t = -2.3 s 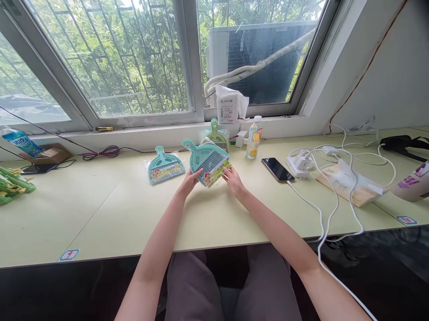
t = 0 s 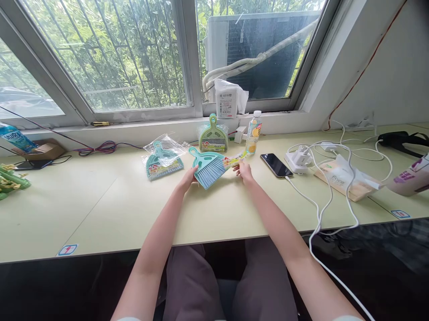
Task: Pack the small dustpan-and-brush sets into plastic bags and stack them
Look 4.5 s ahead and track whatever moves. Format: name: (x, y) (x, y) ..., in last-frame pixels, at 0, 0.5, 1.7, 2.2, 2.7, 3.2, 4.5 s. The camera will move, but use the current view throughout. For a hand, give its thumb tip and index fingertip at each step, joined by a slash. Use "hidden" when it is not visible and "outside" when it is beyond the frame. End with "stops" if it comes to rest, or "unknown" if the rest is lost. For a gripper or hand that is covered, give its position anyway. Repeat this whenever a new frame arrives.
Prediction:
teal dustpan: (206, 166) (220, 176) (207, 177) stops
small teal brush with blue bristles: (208, 169) (217, 180) (243, 177) stops
colorful paper label card: (235, 160) (248, 165) stops
left hand: (199, 164)/(202, 166) (210, 167)/(215, 171) (191, 168)/(193, 171) (190, 168)/(192, 170) (184, 164)/(188, 167) (177, 162)/(181, 163) (192, 166)/(191, 169)
right hand: (238, 157)/(236, 165) (214, 169)/(218, 171) (239, 167)/(240, 167) (237, 170)/(241, 169) (254, 155)/(252, 156) (278, 155)/(274, 153) (236, 171)/(240, 170)

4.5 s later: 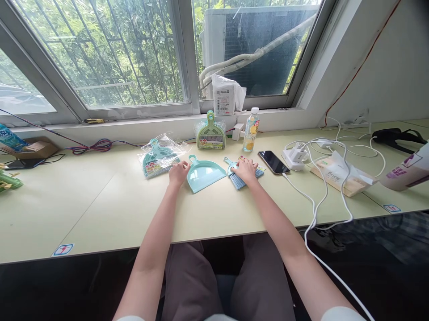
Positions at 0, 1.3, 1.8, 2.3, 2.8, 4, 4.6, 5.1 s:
teal dustpan: (204, 175) (230, 179) (229, 180) (228, 180) (227, 179) (221, 178) stops
small teal brush with blue bristles: (241, 176) (231, 182) (230, 183) (230, 183) (228, 181) (223, 180) stops
left hand: (189, 164)/(189, 167) (215, 176)/(216, 181) (210, 177)/(209, 162) (205, 174)/(214, 169) (205, 175)/(211, 174) (200, 172)/(206, 172) (196, 171)/(203, 170) (196, 171)/(203, 170)
right hand: (233, 168)/(237, 167) (223, 172)/(225, 172) (222, 173)/(225, 172) (220, 174)/(222, 174) (218, 175)/(220, 174) (212, 179)/(214, 172) (216, 189)/(210, 174) (213, 182)/(211, 172)

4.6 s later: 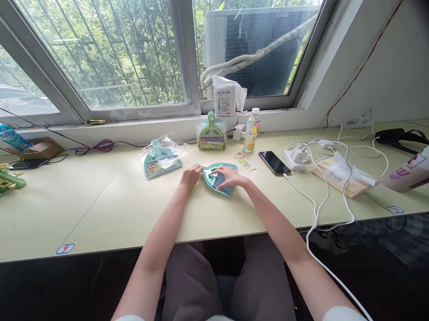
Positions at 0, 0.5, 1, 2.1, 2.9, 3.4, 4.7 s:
teal dustpan: (220, 177) (220, 177) (221, 182) (218, 167) (206, 161) (205, 161) (209, 162)
small teal brush with blue bristles: (222, 180) (222, 180) (223, 185) (219, 171) (208, 164) (207, 164) (210, 164)
colorful paper label card: (245, 161) (245, 161) (245, 161) hidden (238, 164) (236, 164) (214, 170)
left hand: (197, 172)/(204, 171) (197, 172)/(204, 170) (200, 168)/(207, 167) (210, 170)/(212, 166) (201, 166)/(199, 162) (200, 162)/(199, 163) (203, 165)/(202, 164)

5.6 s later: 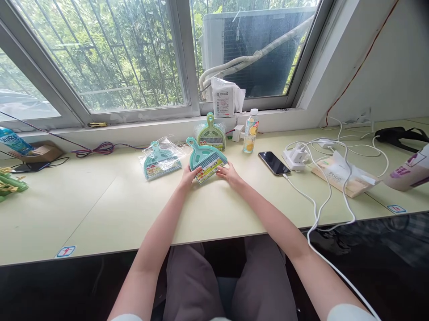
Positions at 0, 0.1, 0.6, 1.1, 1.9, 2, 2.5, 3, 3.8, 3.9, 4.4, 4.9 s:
right hand: (219, 166)/(225, 160) (219, 167)/(224, 159) (216, 170)/(214, 164) (217, 166)/(219, 163) (215, 168)/(215, 166) stops

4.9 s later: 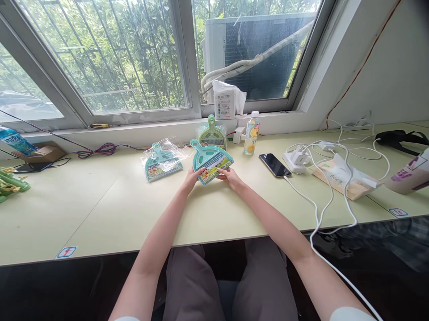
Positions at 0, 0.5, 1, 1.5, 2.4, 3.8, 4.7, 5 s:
teal dustpan: (210, 161) (211, 162) (211, 162) (212, 162) (212, 163) (212, 165) (211, 166) (208, 170)
small teal brush with blue bristles: (212, 163) (213, 164) (213, 163) (213, 164) (214, 165) (214, 166) (213, 168) (210, 171)
clear plastic bag: (165, 154) (165, 154) (165, 154) (165, 154) (171, 158) (177, 157) stops
left hand: (206, 168)/(206, 163) (206, 168)/(206, 163) (206, 168)/(206, 164) (206, 168)/(206, 165) (178, 171)/(186, 168) (188, 173)/(191, 167) (180, 169)/(181, 166) (183, 165)/(182, 169)

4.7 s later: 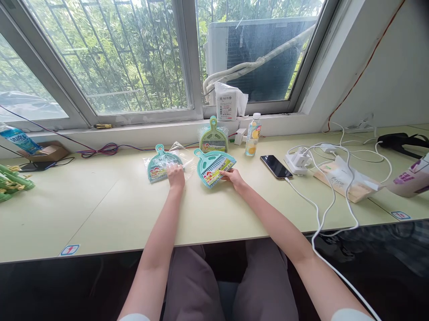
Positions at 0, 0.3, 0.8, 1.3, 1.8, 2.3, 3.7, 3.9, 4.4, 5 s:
teal dustpan: (213, 167) (210, 170) (206, 172) (208, 171) (213, 168) (210, 170) (214, 163) (211, 165) (212, 165) (216, 159)
clear plastic bag: (176, 158) (177, 159) (175, 159) (178, 157) (187, 155) (200, 154) (209, 152) (208, 153) (210, 156) (216, 155)
left hand: (182, 169)/(183, 166) (185, 165)/(184, 170) (181, 165)/(181, 169) (181, 164)/(182, 164) (186, 164)/(190, 159) (197, 167)/(201, 159) (200, 163)/(205, 163) (198, 162)/(199, 157) (204, 166)/(205, 162) (202, 163)/(210, 163)

